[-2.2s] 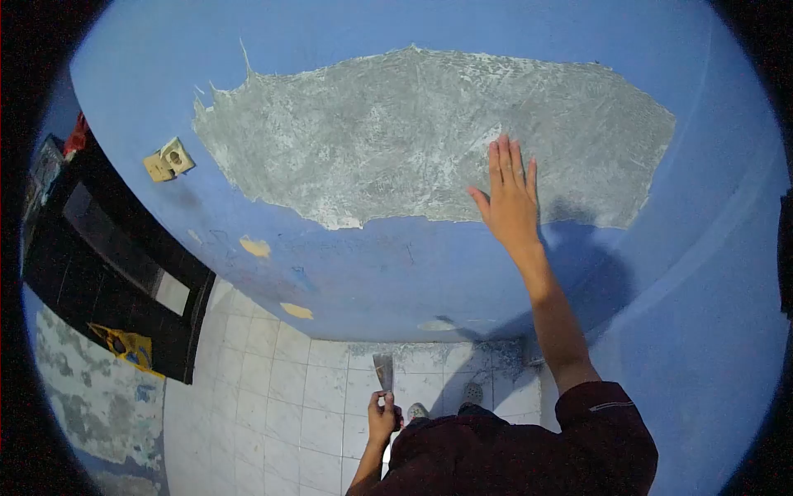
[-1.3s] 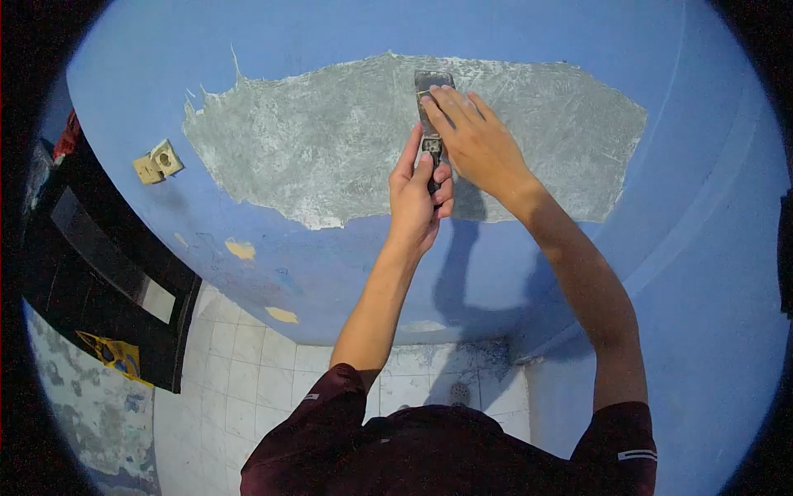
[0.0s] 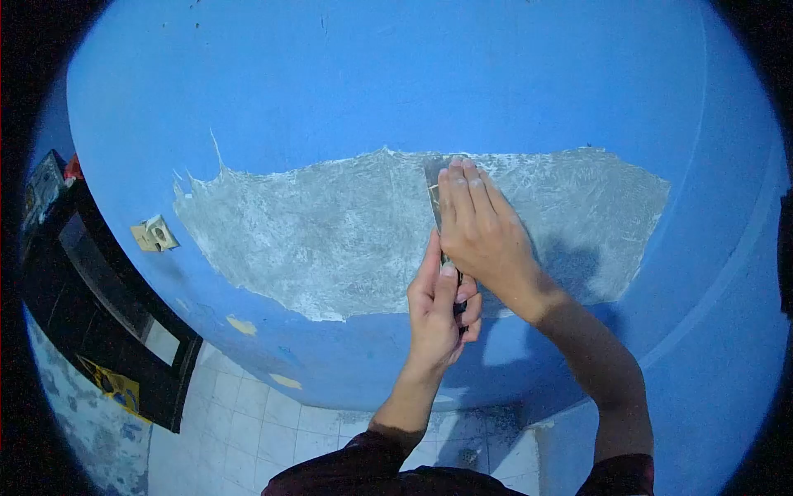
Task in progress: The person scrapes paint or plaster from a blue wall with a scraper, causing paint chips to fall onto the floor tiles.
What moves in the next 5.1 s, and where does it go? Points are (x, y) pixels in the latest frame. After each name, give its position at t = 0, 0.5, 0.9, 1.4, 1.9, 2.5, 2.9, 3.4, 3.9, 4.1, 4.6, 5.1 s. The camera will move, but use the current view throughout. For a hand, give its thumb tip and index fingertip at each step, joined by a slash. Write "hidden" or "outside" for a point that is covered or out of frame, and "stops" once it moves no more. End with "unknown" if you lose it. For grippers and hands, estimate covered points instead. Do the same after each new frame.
metal scraper with black handle: (442, 231) (438, 235) (440, 230) (444, 232) (445, 235) (368, 215) (367, 203) (359, 198) (362, 187) (367, 186) (372, 189) (394, 207)
left hand: (452, 265)/(443, 229) (446, 263)/(438, 228) (449, 261)/(441, 228) (455, 259)/(448, 225) (438, 258)/(438, 231) (352, 235)/(362, 239) (352, 222)/(357, 226) (347, 214)/(347, 218) (344, 207)/(338, 204) (352, 204)/(345, 198) (359, 204)/(344, 217) (384, 226)/(370, 222)
right hand: (453, 217)/(456, 174) (447, 215)/(453, 172) (451, 215)/(457, 171) (455, 214)/(455, 170) (467, 242)/(462, 202) (503, 490)/(508, 488) (500, 492)/(504, 489) (500, 494)/(503, 491) (497, 495)/(499, 493) stops

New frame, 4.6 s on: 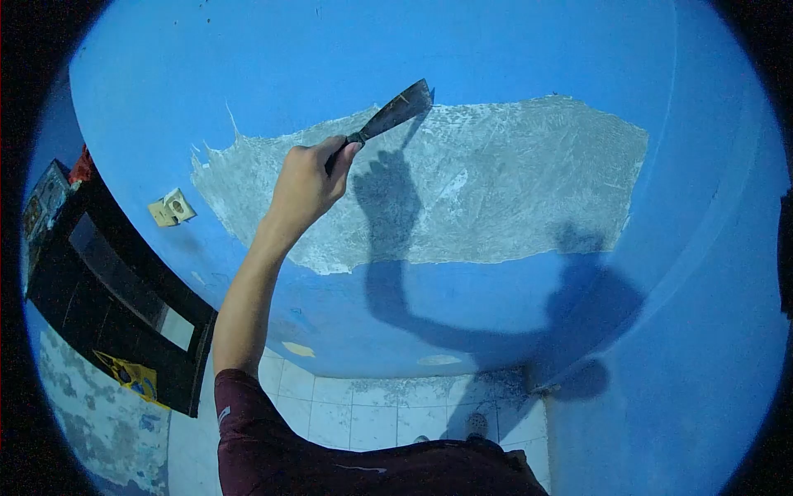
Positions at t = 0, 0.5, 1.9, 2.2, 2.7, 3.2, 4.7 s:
metal scraper with black handle: (364, 135) (382, 147) (516, 278) (516, 183) (523, 172) (523, 168) (388, 330)
left hand: (354, 147)/(343, 159) (375, 162)/(364, 161) (507, 275)/(520, 305) (508, 179)/(528, 208) (514, 165)/(536, 193) (517, 163)/(537, 194) (393, 333)/(395, 345)
right hand: (503, 457)/(507, 450) (505, 461)/(509, 452) (526, 260)/(527, 232) (522, 160)/(516, 128) (522, 139)/(517, 110) (524, 140)/(512, 111) (461, 370)/(464, 362)

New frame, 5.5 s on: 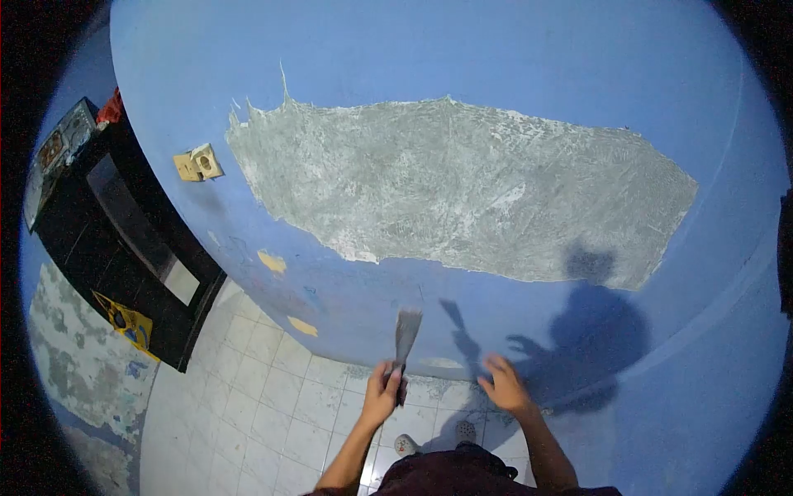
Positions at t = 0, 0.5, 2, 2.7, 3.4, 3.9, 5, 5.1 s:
metal scraper with black handle: (401, 358) (433, 192) (444, 172) (425, 172) (382, 118) (412, 113) (440, 223) (424, 222)
left hand: (399, 370)/(400, 367) (434, 212)/(426, 172) (445, 193)/(440, 159) (415, 194)/(420, 158) (353, 134)/(387, 102) (372, 132)/(418, 98) (431, 242)/(440, 200) (425, 239)/(424, 200)
right hand: (481, 380)/(487, 359) (459, 183)/(453, 142) (455, 150)/(464, 117) (451, 151)/(456, 122) (487, 455)/(489, 455) (477, 435)/(480, 437) (473, 210)/(469, 176) (447, 203)/(439, 171)

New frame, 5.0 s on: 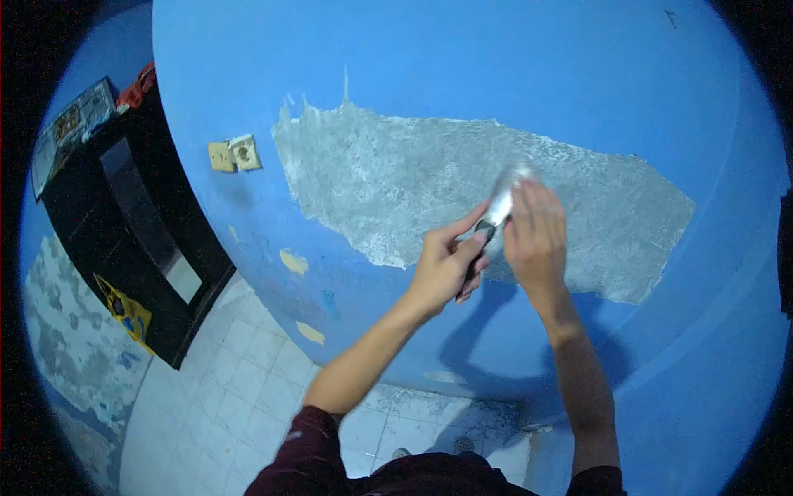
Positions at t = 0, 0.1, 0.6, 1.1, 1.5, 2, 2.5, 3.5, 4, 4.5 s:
metal scraper with black handle: (489, 223) (474, 222) (400, 190) (398, 191) (395, 186) (395, 184) (384, 176) (405, 186) (431, 170) (440, 172)
left hand: (484, 236)/(489, 204) (478, 235)/(474, 204) (401, 195)/(398, 172) (400, 191)/(406, 181) (395, 187)/(399, 174) (399, 190)/(401, 176) (380, 187)/(383, 166) (407, 190)/(400, 169) (437, 182)/(418, 162) (444, 188)/(426, 168)
right hand: (514, 215)/(515, 185) (493, 208)/(489, 180) (402, 164)/(404, 137) (401, 161)/(405, 136) (401, 155)/(406, 139) (402, 159)/(404, 138) (394, 154)/(397, 131) (410, 160)/(403, 133) (504, 377)/(502, 366) (493, 459)/(493, 460)

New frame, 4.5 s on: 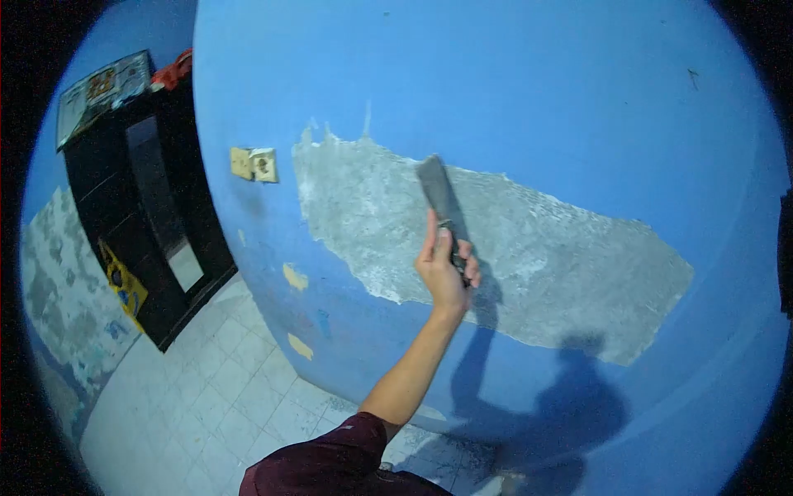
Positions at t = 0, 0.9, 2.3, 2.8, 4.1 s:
metal scraper with black handle: (444, 219) (444, 234) (446, 233) (456, 240) (459, 213)
left hand: (445, 236)/(431, 213) (444, 245)/(438, 214) (451, 244)/(458, 235) (463, 245)/(466, 232) (470, 226)/(465, 210)
right hand: outside (463, 221)/(461, 192) (458, 213)/(469, 188) (465, 211)/(476, 188) (458, 194)/(461, 182)

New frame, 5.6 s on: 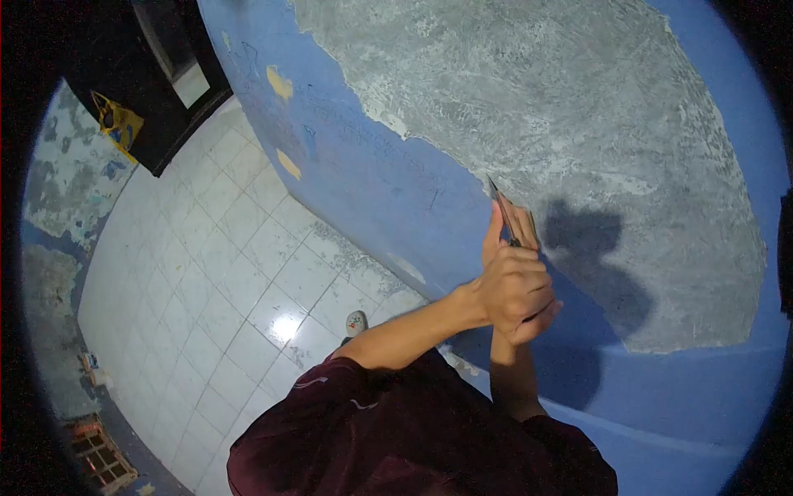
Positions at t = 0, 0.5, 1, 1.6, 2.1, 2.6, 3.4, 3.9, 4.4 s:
left hand: (549, 306)/(532, 301) (551, 300)/(524, 300) (546, 301)/(524, 298) (540, 300)/(520, 296) (540, 304)/(517, 302) (539, 305)/(517, 302) (540, 287)/(523, 278) (541, 302)/(525, 295) (542, 299)/(527, 289)
right hand: (500, 292)/(490, 262) (511, 270)/(495, 262) (515, 303)/(493, 303) (511, 293)/(489, 291) (499, 201)/(500, 184) (504, 205)/(503, 188) (500, 249)/(500, 236) (500, 249)/(499, 236) (502, 260)/(502, 247)

